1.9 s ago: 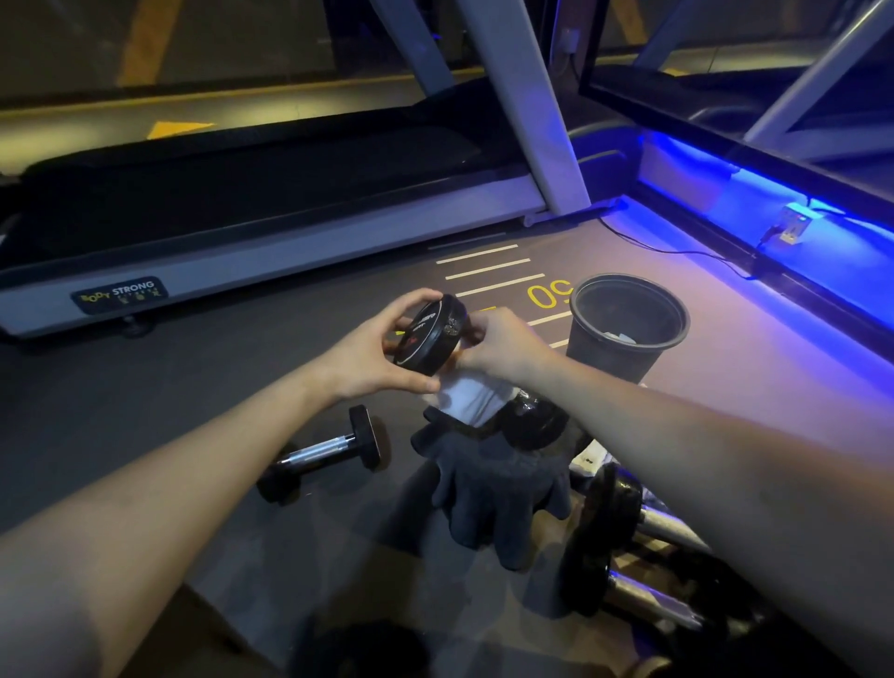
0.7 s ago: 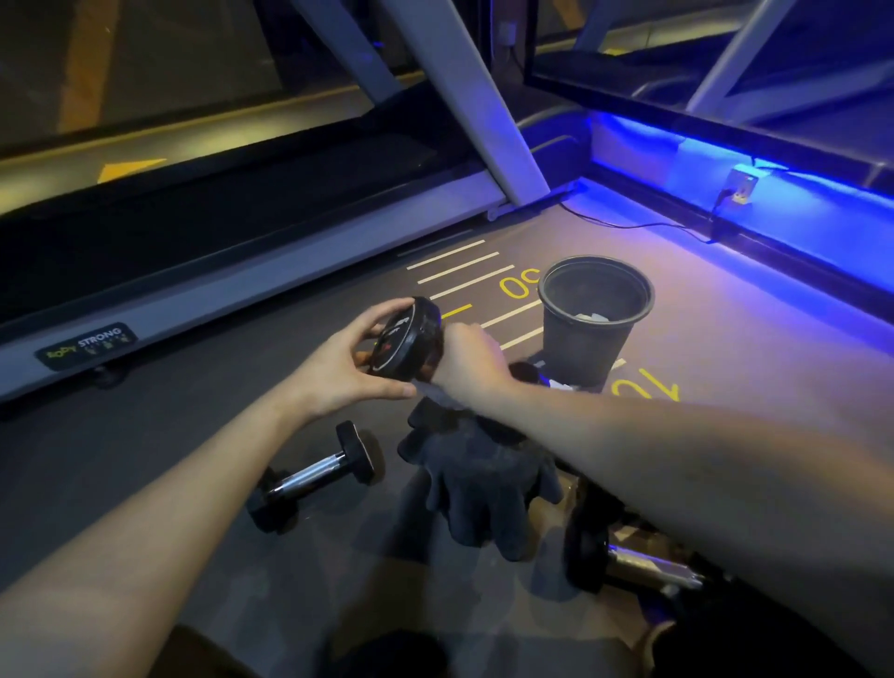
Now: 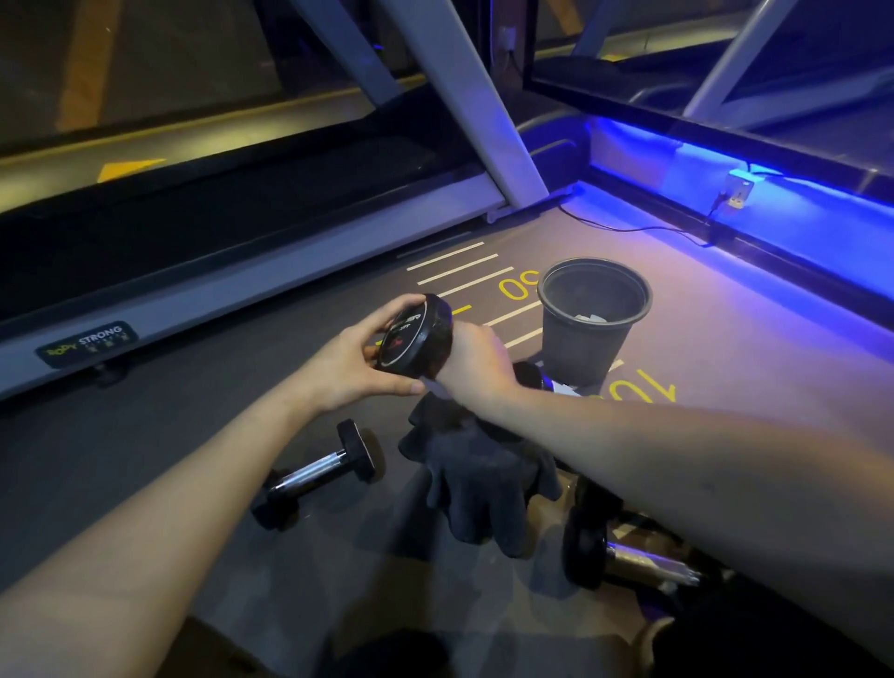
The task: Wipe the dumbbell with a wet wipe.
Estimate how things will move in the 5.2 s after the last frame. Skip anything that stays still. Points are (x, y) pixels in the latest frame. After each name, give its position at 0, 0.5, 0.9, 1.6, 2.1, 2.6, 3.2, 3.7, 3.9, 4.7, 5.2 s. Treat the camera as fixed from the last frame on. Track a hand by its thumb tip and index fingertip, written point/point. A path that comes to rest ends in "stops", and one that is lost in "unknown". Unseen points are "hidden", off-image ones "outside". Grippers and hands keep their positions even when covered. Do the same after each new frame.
white wet wipe: (439, 389) (456, 388) (463, 374) (461, 398) (456, 395) (438, 372) (451, 392) (446, 367) (472, 401) (487, 403) (468, 391)
left hand: (415, 395)/(425, 304) (410, 401)/(419, 304) (409, 406)/(415, 309) (409, 404)/(417, 307) (405, 407)/(409, 313) (403, 410)/(405, 316) (404, 405)/(406, 311) (428, 385)/(427, 307) (422, 388)/(423, 305) (430, 392)/(435, 304) (434, 392)/(439, 304)
right hand: (424, 365)/(436, 356) (425, 365)/(456, 356) (425, 351)/(442, 349) (419, 372)/(446, 369) (427, 379)/(441, 376) (436, 388)/(441, 370) (438, 389)/(448, 379) (444, 384)/(441, 373) (445, 388)/(462, 383) (449, 401)/(457, 389) (451, 389)/(456, 380)

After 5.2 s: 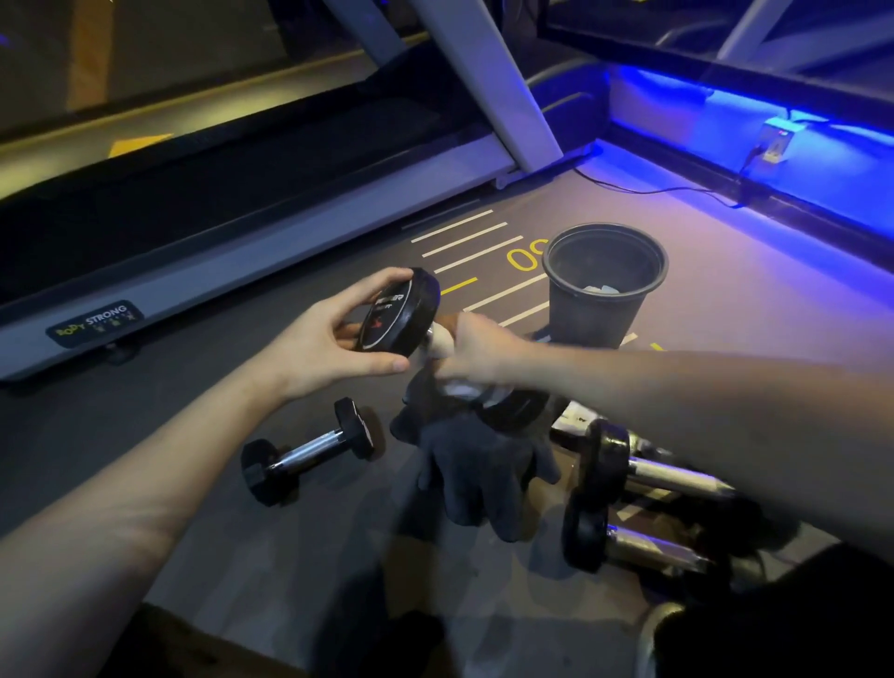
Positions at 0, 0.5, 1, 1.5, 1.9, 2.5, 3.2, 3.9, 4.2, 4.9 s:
small black dumbbell with ringed chrome handle: (461, 355) (465, 356) (461, 354) (460, 359) (466, 358) (465, 361) (453, 360) (440, 364) (423, 375) (415, 379)
white wet wipe: (454, 370) (477, 376) (491, 379) (502, 387) (497, 392) (510, 383) (495, 383) (500, 381) (497, 367) (494, 372)
left hand: (407, 373)/(412, 277) (405, 372)/(414, 277) (404, 369)/(412, 274) (405, 373)/(411, 278) (407, 369)/(420, 277) (410, 371)/(420, 277) (401, 369)/(404, 278) (388, 387)/(382, 282) (368, 407)/(374, 302) (360, 405)/(364, 317)
right hand: (435, 369)/(442, 358) (472, 388)/(485, 375) (461, 344)/(462, 323) (498, 390)/(496, 375) (487, 403)/(489, 355) (511, 394)/(483, 340) (496, 386)/(470, 335) (487, 387)/(478, 331) (498, 361)/(484, 331) (470, 396)/(484, 330)

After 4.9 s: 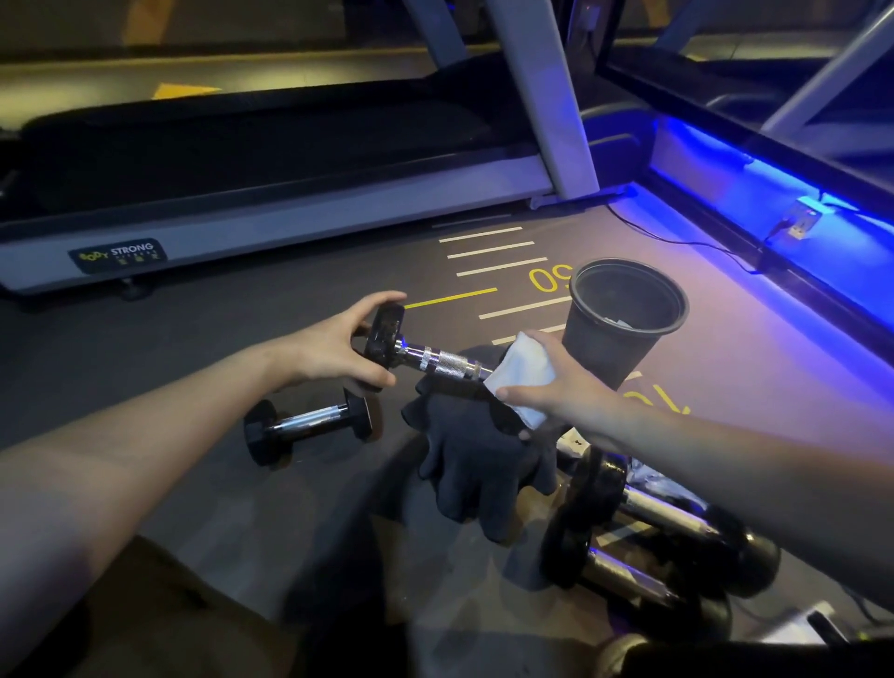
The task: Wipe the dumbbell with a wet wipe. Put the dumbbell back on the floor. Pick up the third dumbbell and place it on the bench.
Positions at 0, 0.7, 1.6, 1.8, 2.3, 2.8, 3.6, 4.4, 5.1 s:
small black dumbbell with ringed chrome handle: (451, 365) (392, 348) (307, 472) (314, 474) (315, 474) stops
white wet wipe: (521, 375) (464, 342) (347, 444) (352, 446) (359, 451) (355, 400) (697, 400) (738, 527) (745, 520)
left hand: (389, 380)/(408, 299) (340, 386)/(334, 296) (261, 511)/(261, 446) (273, 509)/(269, 450) (279, 508)/(276, 452) (274, 441)/(282, 371) (596, 424)/(620, 355) (650, 512)/(632, 453) (629, 495)/(626, 442)
right hand: (496, 392)/(517, 334) (458, 371)/(462, 306) (339, 466)/(341, 430) (349, 465)/(348, 434) (360, 464)/(361, 438) (354, 415)/(348, 380) (698, 427)/(686, 384) (715, 555)/(734, 508) (717, 540)/(742, 494)

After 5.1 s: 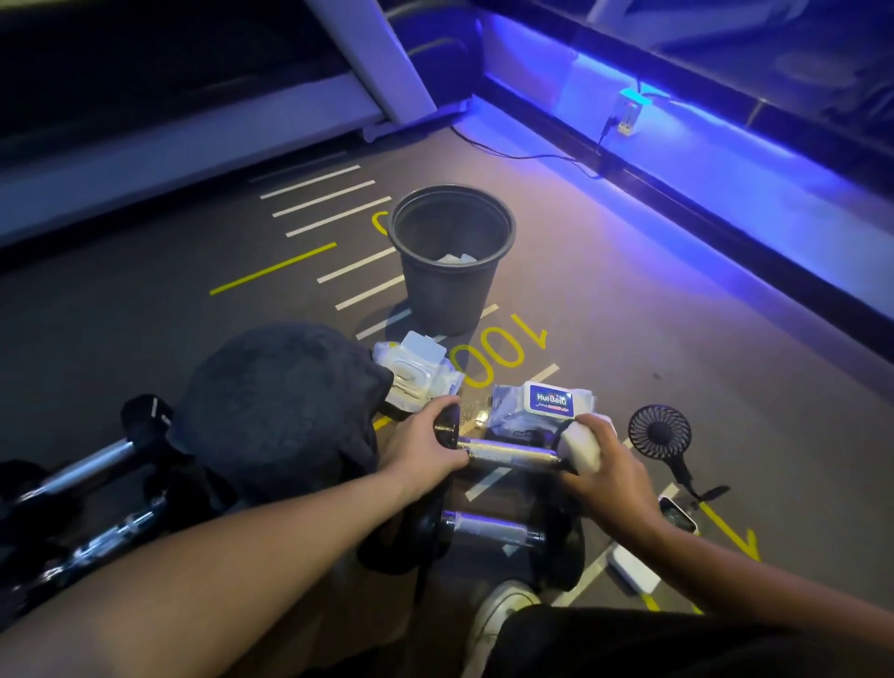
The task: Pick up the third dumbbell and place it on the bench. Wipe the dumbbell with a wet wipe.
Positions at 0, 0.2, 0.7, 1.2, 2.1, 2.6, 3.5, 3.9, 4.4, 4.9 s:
white wet wipe: (580, 447) (599, 406) (468, 249) (290, 315) (323, 297) (326, 298) (308, 322) (270, 316) (103, 321) (131, 342)
large black dumbbell with chrome handle: (511, 453) (519, 418) (343, 292) (168, 367) (194, 336) (219, 335) (131, 336) (109, 344) (103, 333) (112, 334)
left hand: (464, 456)/(458, 397) (465, 420)/(463, 361) (280, 302)/(269, 218) (125, 394)/(128, 313) (138, 380)/(126, 260) (148, 413)/(140, 285) (35, 399)/outside (22, 410)/outside (29, 412)/outside (32, 411)/outside
right hand: (557, 476)/(575, 421) (574, 437)/(594, 380) (436, 301)/(456, 215) (270, 357)/(283, 282) (299, 340)/(314, 272) (298, 336)/(317, 265) (279, 361)/(304, 280) (243, 349)/(252, 269) (57, 377)/(73, 235) (73, 410)/(86, 278)

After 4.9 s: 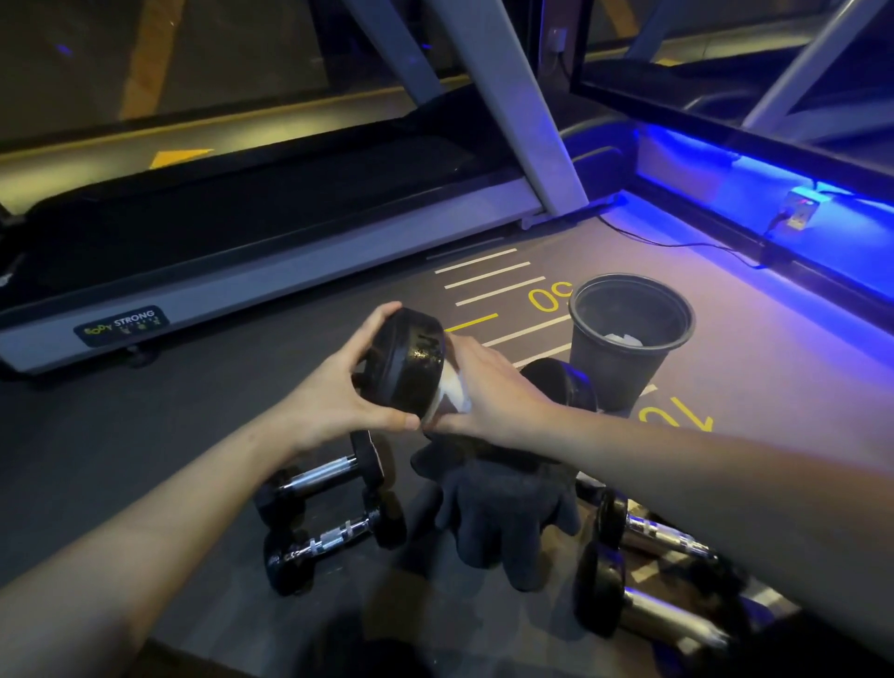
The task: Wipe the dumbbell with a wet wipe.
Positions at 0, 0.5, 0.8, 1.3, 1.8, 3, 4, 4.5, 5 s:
white wet wipe: (451, 389) (461, 402) (463, 406) (462, 417) hidden (468, 426) (481, 423) (513, 424) (472, 428)
large black dumbbell with chrome handle: (482, 384) (482, 392) (482, 390) (481, 397) (481, 388) (501, 391) (494, 399) stops
left hand: (410, 427)/(404, 306) (412, 428)/(406, 306) (410, 427)/(405, 307) (408, 438)/(407, 313) (409, 438)/(405, 313) (416, 436)/(423, 309) (420, 438)/(430, 308) (419, 440)/(421, 310) (418, 438)/(423, 313)
right hand: (419, 431)/(426, 341) (450, 385)/(426, 363) (433, 398)/(428, 360) (421, 399)/(440, 385) (426, 395)/(443, 394) (444, 399)/(464, 382) (439, 391)/(474, 384) (485, 420)/(513, 398) (438, 405)/(471, 389)

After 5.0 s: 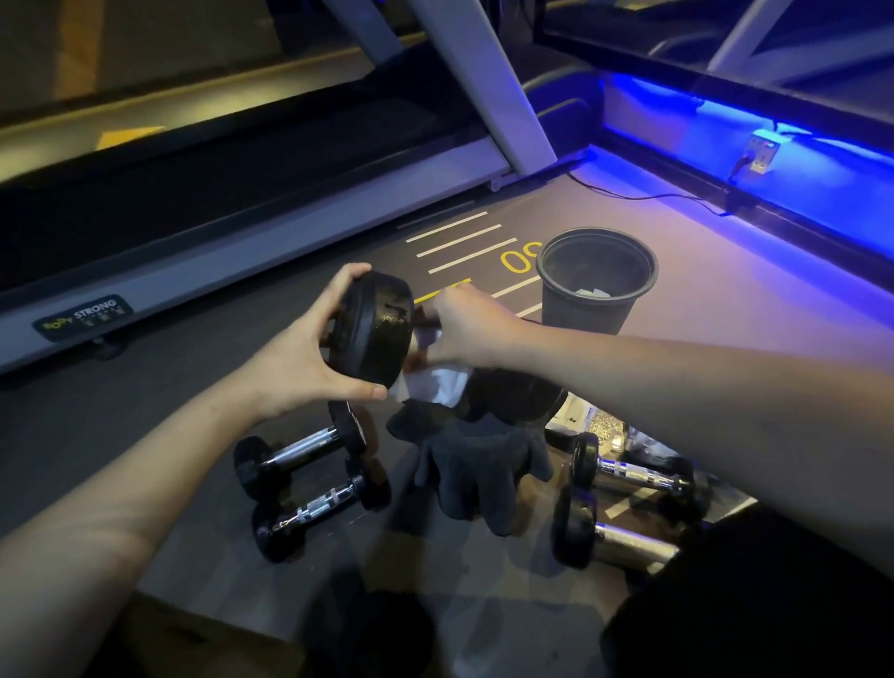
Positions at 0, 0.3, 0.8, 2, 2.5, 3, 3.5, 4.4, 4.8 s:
white wet wipe: (434, 383) (465, 376) (439, 384) (489, 379) (502, 381) stops
large black dumbbell with chrome handle: (453, 355) (450, 352) (452, 355) (454, 356) (460, 353) (459, 358) (462, 360) (475, 362) (470, 362)
left hand: (380, 395)/(374, 271) (378, 393)/(373, 269) (379, 394)/(374, 272) (385, 399)/(376, 275) (391, 396)/(384, 270) (395, 410)/(384, 274) (407, 410)/(392, 270) (415, 410)/(406, 265) (414, 412)/(401, 269)
right hand: (400, 363)/(432, 345) (440, 374)/(472, 351) (409, 362)/(441, 345) (482, 382)/(490, 351) (495, 386)/(506, 365) (493, 388)/(502, 370) (496, 386)/(496, 360) (499, 397)/(499, 344) (499, 397)/(508, 339)

